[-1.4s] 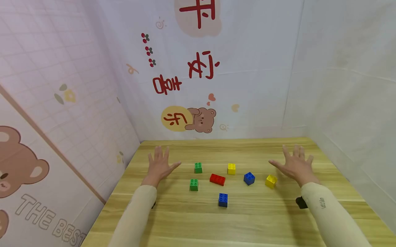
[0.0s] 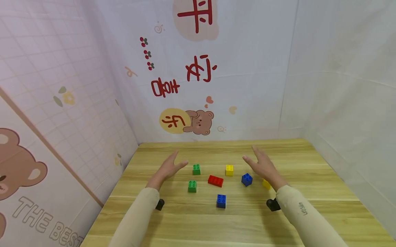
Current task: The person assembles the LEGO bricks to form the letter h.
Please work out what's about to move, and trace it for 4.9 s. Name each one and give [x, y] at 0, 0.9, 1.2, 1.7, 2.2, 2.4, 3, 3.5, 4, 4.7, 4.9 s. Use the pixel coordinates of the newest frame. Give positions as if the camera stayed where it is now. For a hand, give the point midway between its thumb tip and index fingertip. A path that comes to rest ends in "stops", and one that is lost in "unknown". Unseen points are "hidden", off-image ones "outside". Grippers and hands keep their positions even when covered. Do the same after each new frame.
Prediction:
green square brick: [192, 187] [192, 187] [192, 187] [192, 187] [192, 187] [192, 187] [192, 187] [193, 186] [192, 186] [194, 179] [197, 178]
blue square brick: [221, 201] [221, 201] [221, 201] [221, 201] [221, 201] [221, 201] [222, 202] [220, 199] [212, 194] stops
left hand: [182, 156] [186, 164] [187, 168] [189, 177] [191, 184] [191, 186] [191, 187] [191, 188] [191, 188] [193, 180] [196, 178]
right hand: [250, 152] [236, 161] [234, 165] [231, 174] [227, 185] [225, 190] [223, 201] [221, 200] [213, 195] stops

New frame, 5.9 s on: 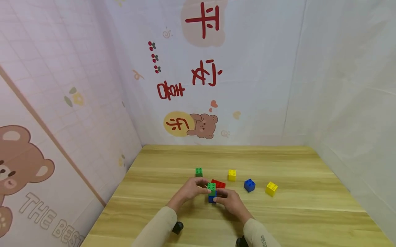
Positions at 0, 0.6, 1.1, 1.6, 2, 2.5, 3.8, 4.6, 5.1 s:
green square brick: [212, 189] [212, 190] [213, 191] [212, 190] [212, 190] [212, 190] [196, 184] stops
blue square brick: [212, 198] [212, 199] [212, 200] [212, 200] [212, 200] [211, 199] [196, 193] stops
left hand: [211, 189] [212, 191] [213, 192] [213, 192] [212, 194] [211, 193] [191, 181] [201, 161] [217, 156]
right hand: [214, 197] [213, 198] [213, 197] [213, 198] [213, 198] [214, 197] [232, 186] [255, 170] [268, 166]

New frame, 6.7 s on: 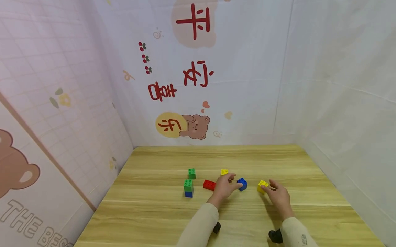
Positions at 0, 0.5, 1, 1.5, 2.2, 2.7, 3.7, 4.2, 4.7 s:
blue square brick: [243, 184] [242, 184] [242, 184] [242, 186] [241, 191] [241, 193] [241, 195] stops
yellow square brick: [263, 187] [263, 187] [262, 186] [262, 185] [252, 178] [243, 182] [241, 186] stops
left hand: [240, 181] [241, 183] [242, 186] [242, 188] [241, 192] stops
right hand: [268, 185] [266, 187] [266, 187] [266, 186] [255, 178] [245, 182] [243, 185] stops

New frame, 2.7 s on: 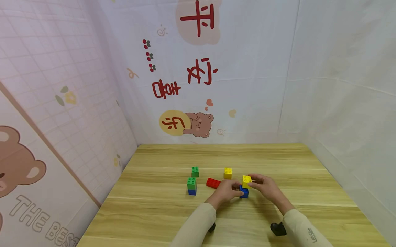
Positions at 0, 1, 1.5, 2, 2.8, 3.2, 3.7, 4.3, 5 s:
left hand: [244, 192] [244, 193] [245, 194] [245, 194] [244, 193] [241, 190] [238, 180] [225, 163] [207, 158]
right hand: [249, 181] [247, 184] [248, 184] [248, 186] [247, 186] [250, 187] [249, 180] [244, 170] [228, 166]

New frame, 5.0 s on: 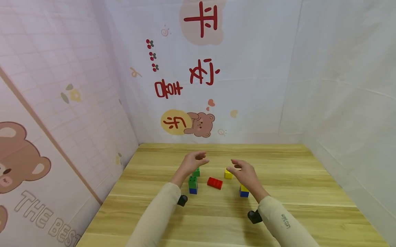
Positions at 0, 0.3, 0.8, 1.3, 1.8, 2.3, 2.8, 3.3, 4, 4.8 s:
green square brick: [193, 183] [193, 183] [193, 183] [193, 183] [193, 183] [193, 183] [194, 182] [197, 182] [208, 182] [224, 183]
blue square brick: [193, 191] [193, 191] [193, 191] [193, 191] [193, 191] [193, 191] [194, 191] [197, 191] [208, 191] [223, 192]
long red brick: [215, 183] [215, 183] [215, 183] [215, 183] [215, 182] [215, 183] [215, 182] [211, 173] [225, 161] [237, 164]
left hand: [208, 157] [202, 159] [195, 164] [191, 172] [192, 180] [192, 181] [192, 181] [196, 181] [208, 182] [224, 183]
right hand: [230, 165] [223, 168] [217, 177] [220, 182] [220, 184] [219, 186] [219, 185] [215, 176] [230, 163] [243, 167]

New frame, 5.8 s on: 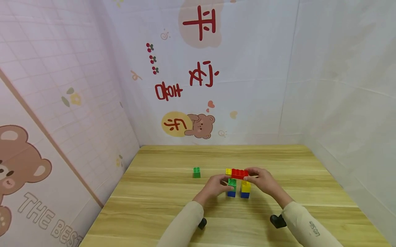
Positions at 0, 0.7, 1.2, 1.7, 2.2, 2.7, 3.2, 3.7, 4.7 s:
right hand: [245, 175] [245, 177] [243, 179] [242, 180] [242, 181] [243, 181] [243, 182] [245, 186] [243, 183]

